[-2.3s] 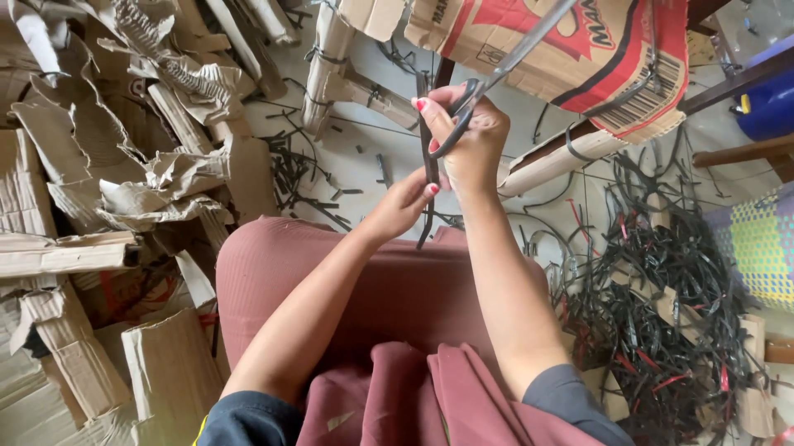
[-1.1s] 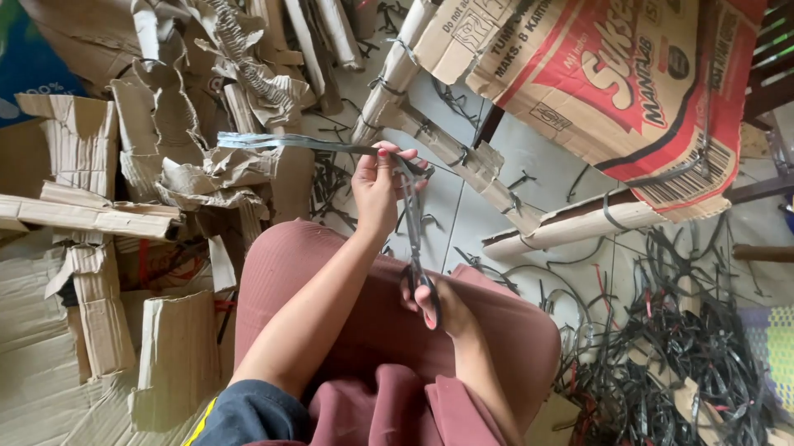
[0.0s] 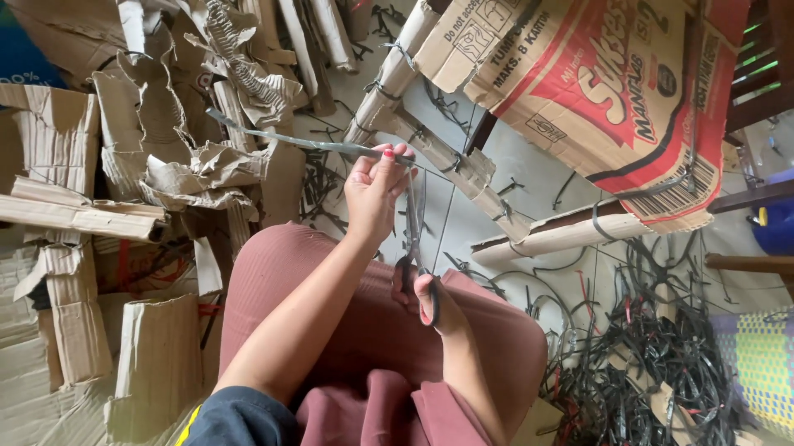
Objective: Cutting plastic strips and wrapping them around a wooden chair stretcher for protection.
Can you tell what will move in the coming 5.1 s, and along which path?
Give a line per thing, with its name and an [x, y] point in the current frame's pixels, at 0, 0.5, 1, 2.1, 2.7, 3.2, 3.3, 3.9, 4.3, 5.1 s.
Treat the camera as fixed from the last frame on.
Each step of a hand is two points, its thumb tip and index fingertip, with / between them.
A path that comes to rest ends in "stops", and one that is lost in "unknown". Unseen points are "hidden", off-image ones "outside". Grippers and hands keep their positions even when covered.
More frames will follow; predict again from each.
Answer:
scissors with black and red handles: [416, 248] [418, 223] [420, 219] [441, 220] [470, 173] [494, 123] [496, 115] [449, 206] [476, 203] [498, 215]
bunch of black plastic strips: [316, 145] [349, 153] [351, 159] [373, 174] [395, 163] [448, 222] [453, 224] [403, 163] [422, 186] [427, 191]
left hand: [387, 150]/[390, 144] [399, 156]/[398, 151] [398, 160]/[403, 156] [400, 164]/[404, 163] [417, 169]/[419, 168] [457, 233]/[467, 232] [460, 238]/[468, 237] [411, 169]/[425, 171] [437, 190]/[453, 190] [454, 205]/[464, 215]
right hand: [415, 271]/[393, 298] [408, 239]/[402, 275] [402, 243]/[396, 268] [408, 242]/[413, 254] [433, 204]/[443, 198] [459, 165]/[468, 175] [458, 145]/[464, 154] [419, 224]/[432, 217] [448, 225]/[449, 238] [447, 231]/[453, 225]

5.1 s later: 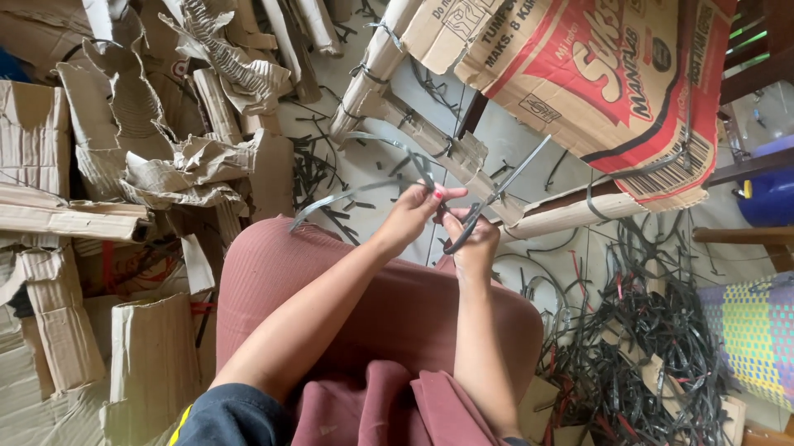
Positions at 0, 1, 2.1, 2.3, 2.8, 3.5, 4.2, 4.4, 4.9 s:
scissors with black and red handles: [493, 198] [476, 219] [486, 217] [481, 221] [451, 240] [396, 229] stops
bunch of black plastic strips: [419, 176] [385, 166] [396, 168] [396, 168] [390, 172] [376, 139] [399, 164] [397, 163] [373, 159]
left hand: [448, 190]/[458, 199] [373, 139]/[384, 139] [387, 146]/[401, 145] [387, 145]/[399, 145] [375, 137]/[384, 139] [368, 124]/[381, 116] [398, 142]/[408, 144] [393, 138]/[404, 139] [347, 129]/[359, 124]
right hand: [441, 217]/[448, 210] [434, 237]/[437, 232] [441, 234]/[446, 229] [439, 235]/[445, 231] [429, 237]/[436, 230] [396, 251]/[402, 242] [414, 201]/[406, 212] [422, 212]/[415, 226] [435, 223]/[422, 216]

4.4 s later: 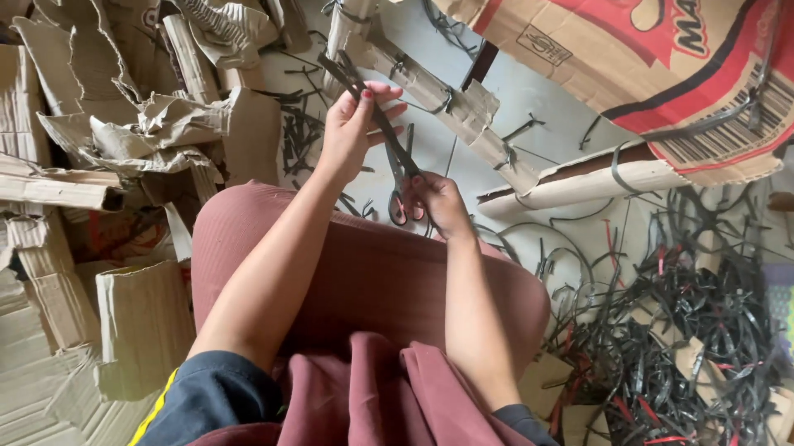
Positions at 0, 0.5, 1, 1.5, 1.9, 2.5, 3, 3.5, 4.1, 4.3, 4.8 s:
bunch of black plastic strips: [378, 120] [355, 116] [367, 127] [389, 164] [390, 158] [359, 177] [379, 151] [364, 174] stops
single black plastic strip: hidden hidden [437, 182] [433, 211] [436, 200] [468, 226] [426, 200] [361, 220] [358, 215] [365, 218] hidden
left hand: [369, 89]/[385, 91] [319, 79]/[333, 73] [368, 112]/[379, 110] [392, 149]/[400, 153] [395, 159]/[397, 159] [374, 154]/[379, 143] [393, 162]/[380, 144] [316, 76]/[307, 59] [317, 25]/[318, 6] [301, 38]/[287, 12] [274, 23]/outside
right hand: [413, 177]/[406, 193] [430, 190]/[418, 180] [448, 186]/[445, 189] [474, 232]/[463, 241] [523, 218]/[505, 229] [483, 208]/[483, 221] [413, 209]/[416, 191] [343, 226]/[347, 205] [352, 221]/[345, 210] [354, 222]/[346, 212] [370, 218]/[363, 214]

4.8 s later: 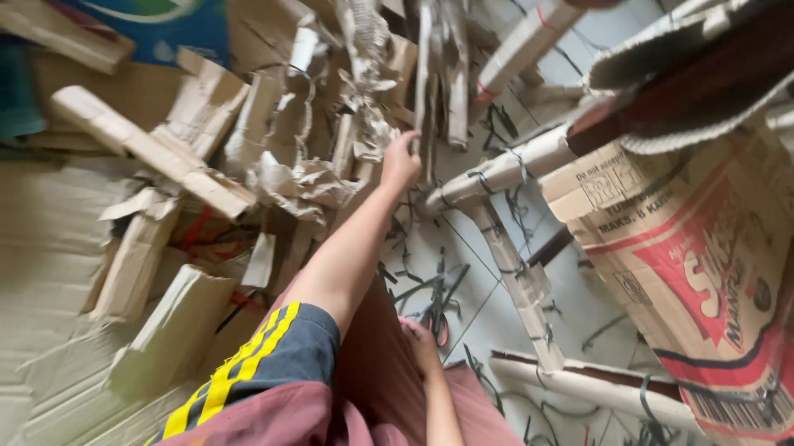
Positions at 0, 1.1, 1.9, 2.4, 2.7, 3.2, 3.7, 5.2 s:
torn, curled cardboard piece: [292, 111] [292, 111] [277, 99] [440, 177] [533, 306] outside [714, 442] [569, 309]
wooden chair wrapped in printed cardboard: [676, 273] [676, 273] [676, 273] [676, 273] [676, 273] [676, 273] [604, 233] [638, 208]
long folded cardboard sleeve: [155, 151] [145, 149] [182, 167] stops
left hand: [410, 153]/[420, 134] [267, 171]/[236, 141] [245, 134]/[245, 135] [338, 300]/[361, 261] [412, 360]/[412, 334] [487, 340]/[499, 332] [466, 199]/[437, 163] [463, 221]/[471, 200]
right hand: [401, 324]/[394, 316] [404, 322]/[398, 320] [405, 320]/[399, 319] [432, 340]/[421, 307] [467, 339]/[488, 317] [588, 412]/[627, 443] [621, 378]/[651, 386] [482, 273]/[507, 277]

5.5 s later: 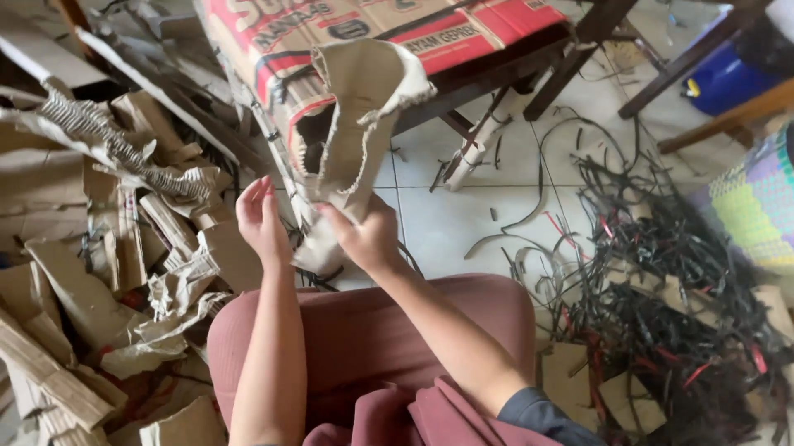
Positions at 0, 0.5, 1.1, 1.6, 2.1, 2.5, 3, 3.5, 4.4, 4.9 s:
bunch of black plastic strips: [341, 242] [341, 242] [341, 242] [341, 242] hidden hidden hidden [293, 177] [308, 206] hidden
torn, curled cardboard piece: [357, 142] [543, 108] [538, 111] [590, 171] [629, 249] [604, 237] [496, 236] [458, 224] [454, 209] [468, 167]
wooden chair wrapped in printed cardboard: [391, 43] [383, 55] [377, 71] [429, 79] [490, 97] [487, 71] [444, 72] [428, 83] [419, 38] [405, 63]
left hand: [270, 194]/[258, 181] [349, 219]/[285, 205] [329, 224]/[302, 206] [314, 235]/[291, 217] [328, 168]/[318, 151] [312, 114]/[302, 100] [315, 104]/[283, 69] [318, 198]/[311, 181] [326, 241]/[319, 243] [335, 232]/[299, 196]
right hand: [321, 206]/[337, 199] [511, 133]/[537, 117] [508, 127]/[517, 104] [548, 186]/[561, 167] [565, 246]/[608, 234] [533, 238]/[556, 232] [430, 245]/[445, 235] [391, 247]/[418, 224] [393, 230]/[413, 209] [406, 183]/[425, 178]

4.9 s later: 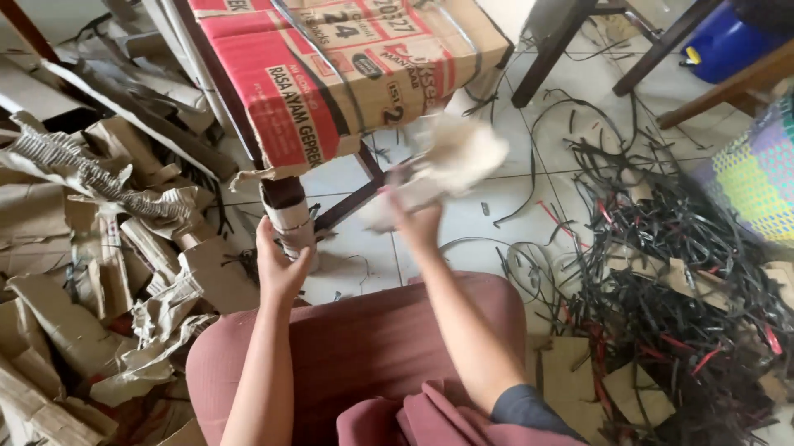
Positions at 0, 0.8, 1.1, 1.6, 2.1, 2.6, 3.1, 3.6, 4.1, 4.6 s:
single black plastic strip: hidden hidden hidden hidden hidden hidden [415, 245] [441, 211] [406, 159] [398, 159]
torn, curled cardboard piece: [440, 171] [519, 87] [549, 120] [557, 142] [554, 158] [394, 236] [362, 213] [374, 202] [358, 188] [371, 204]
wooden chair wrapped in printed cardboard: [354, 74] [340, 48] [354, 45] [379, 37] [373, 52] [382, 81] stops
left hand: [308, 250]/[269, 216] [309, 238]/[283, 224] [299, 229]/[280, 213] [300, 192]/[287, 172] [296, 187]/[271, 159] [409, 275]/[373, 225] [358, 234]/[358, 204] [368, 223]/[350, 215] [357, 208]/[351, 207] [373, 218]/[377, 219]
right hand: [377, 193]/[398, 185] [483, 96]/[499, 83] [509, 121]/[527, 104] [512, 138]/[537, 121] [505, 161]/[535, 155] [414, 237]/[408, 247] [378, 284]/[390, 225] [406, 228]/[416, 220] [403, 188]/[411, 176] [398, 177]/[405, 165]

